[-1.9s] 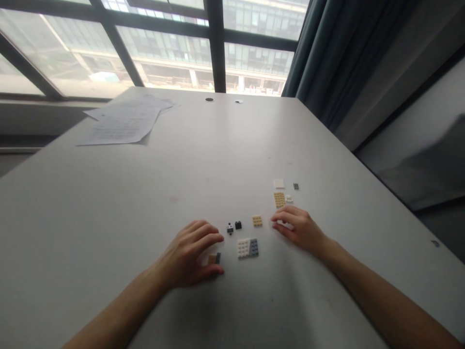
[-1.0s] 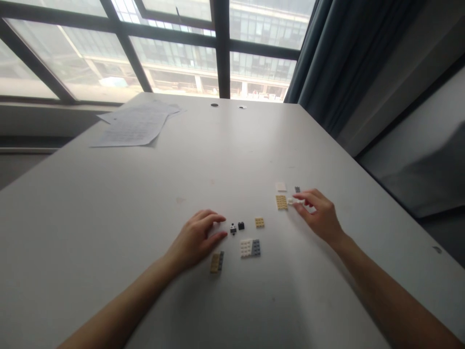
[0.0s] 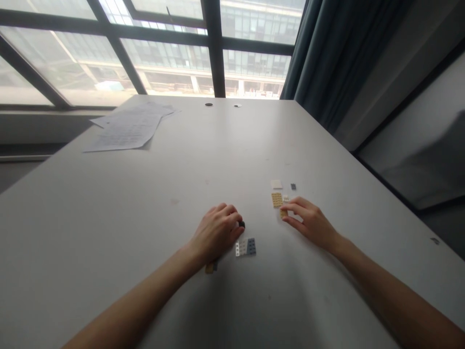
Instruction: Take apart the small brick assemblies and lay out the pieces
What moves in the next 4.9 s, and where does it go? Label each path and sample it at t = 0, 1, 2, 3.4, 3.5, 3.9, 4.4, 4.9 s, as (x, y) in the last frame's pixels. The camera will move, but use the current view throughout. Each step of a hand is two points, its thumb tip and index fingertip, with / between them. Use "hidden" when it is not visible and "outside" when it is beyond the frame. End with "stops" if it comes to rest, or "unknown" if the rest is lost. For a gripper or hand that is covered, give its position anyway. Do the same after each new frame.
black square brick: (242, 224) (280, 214) hidden (281, 216) stops
left hand: (242, 227)/(242, 225) (280, 218)/(280, 216) (223, 254)/(221, 243) (216, 277)/(224, 265) (218, 275)/(224, 263) (219, 273)/(224, 258) stops
right hand: (285, 216)/(281, 211) (291, 218)/(287, 214) (278, 227)/(273, 221) (223, 229)/(225, 225) (224, 229)/(225, 226) (228, 227)/(226, 223) (226, 227)/(228, 228) (241, 220)/(239, 223)

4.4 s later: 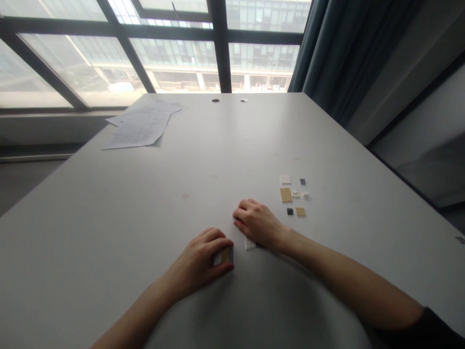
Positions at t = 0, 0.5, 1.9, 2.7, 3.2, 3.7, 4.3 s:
white studded plate: (250, 243) (250, 243) (250, 243) (250, 243) (250, 241) (255, 237) (279, 224)
gray studded plate: (260, 240) (260, 240) (260, 240) (260, 240) (261, 239) (269, 237) (292, 226)
tan and gray plate assembly: (227, 255) (227, 254) (256, 194) (264, 194) stops
left hand: (230, 262)/(234, 249) (231, 262)/(234, 248) (262, 200)/(260, 193) (253, 247)/(254, 220) (251, 248)/(253, 237) (256, 241)/(258, 235) (282, 228)/(279, 225)
right hand: (235, 220)/(237, 222) (249, 214)/(247, 217) (273, 210)/(267, 208) (270, 210)/(268, 207) (260, 247)/(257, 236) (270, 242)/(267, 234) (292, 231)/(287, 221)

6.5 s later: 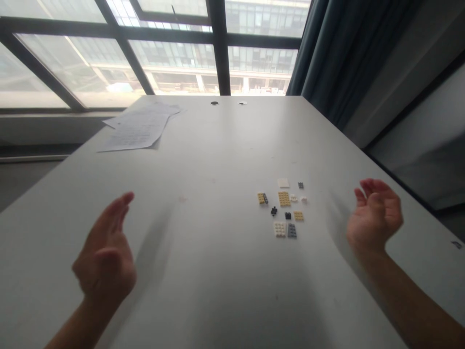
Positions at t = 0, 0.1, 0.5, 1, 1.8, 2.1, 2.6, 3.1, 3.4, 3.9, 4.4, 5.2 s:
gray studded plate: (292, 231) (292, 231) (292, 231) (292, 231) (292, 231) (288, 214) (278, 217) (267, 221) (257, 220) (229, 214) (203, 210) (198, 208)
right hand: (372, 196)/(376, 186) (387, 216)/(397, 182) (260, 317)/(242, 250) (258, 318)/(241, 252) (269, 238)/(283, 196) (274, 224)/(277, 188) (248, 216)/(248, 191) (262, 232)/(262, 197) (248, 240)/(249, 197) (200, 239)/(198, 196) (191, 226)/(192, 189) (245, 202)/(252, 178)

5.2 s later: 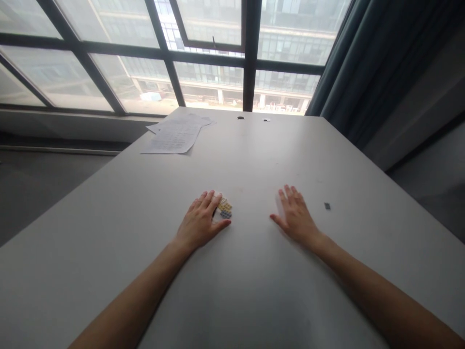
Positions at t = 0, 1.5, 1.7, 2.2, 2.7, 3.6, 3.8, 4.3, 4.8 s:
small dark gray plate: (328, 206) (223, 195) (224, 195) (224, 195) (224, 195) (224, 195) (224, 195) hidden hidden
large tan plate: (225, 207) (220, 203) (220, 202) (220, 202) (220, 202) (220, 202) (219, 201) (254, 215) hidden
left hand: (228, 220)/(221, 195) (223, 216)/(220, 197) (222, 214)/(220, 198) (212, 204)/(207, 190) (226, 285)/(219, 205) (215, 210)/(209, 192) (221, 202)/(214, 185) (260, 224)/(260, 202) (261, 197)/(264, 198)
right hand: (271, 214)/(278, 191) (220, 224)/(224, 199) (223, 227)/(224, 202) (242, 217)/(241, 198) (383, 272)/(358, 200) (287, 276)/(278, 250) (280, 276)/(272, 243) (256, 246)/(261, 206) (247, 227)/(259, 195)

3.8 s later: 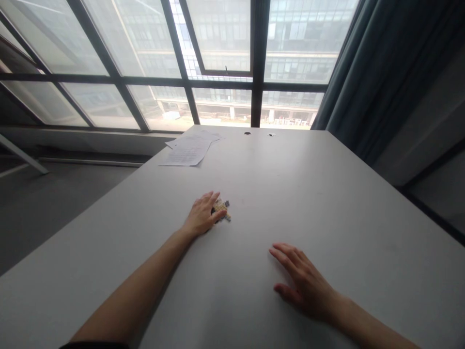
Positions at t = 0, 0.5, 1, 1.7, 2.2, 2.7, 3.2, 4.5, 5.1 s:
large tan plate: (222, 209) (253, 224) hidden hidden hidden hidden hidden hidden hidden
long tan plate: hidden hidden hidden hidden (248, 210) (245, 208) (239, 209) (259, 242) (260, 239)
left hand: (224, 210)/(219, 194) (260, 233)/(260, 212) (262, 207)/(265, 208) (251, 208)/(254, 203) (247, 214)/(249, 205) (240, 209)/(243, 204) (235, 211)/(235, 210) (251, 243)/(255, 243) (254, 244)/(257, 239)
right hand: (276, 286)/(270, 252) (254, 255)/(261, 216) (248, 236)/(260, 205) (249, 218)/(253, 198) (260, 223)/(266, 202) (268, 222)/(269, 205) (268, 227)/(268, 211) (264, 239)/(263, 241) (263, 244)/(264, 238)

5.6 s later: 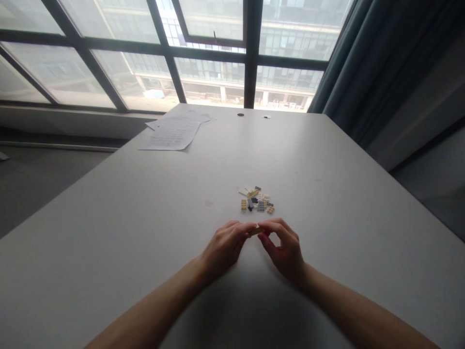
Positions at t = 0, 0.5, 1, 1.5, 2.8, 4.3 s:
long tan plate: (256, 231) (258, 232) (256, 235) (253, 241) (237, 234) (237, 234)
left hand: (248, 236)/(257, 228) (249, 240)/(256, 233) (255, 245)/(256, 237) (258, 254)/(258, 227) (242, 251)/(241, 219) (236, 242)/(241, 226)
right hand: (263, 235)/(258, 227) (261, 234)/(263, 236) (262, 234)/(266, 230) (258, 236)/(262, 226) (257, 192)/(254, 188) (259, 196)/(254, 198)

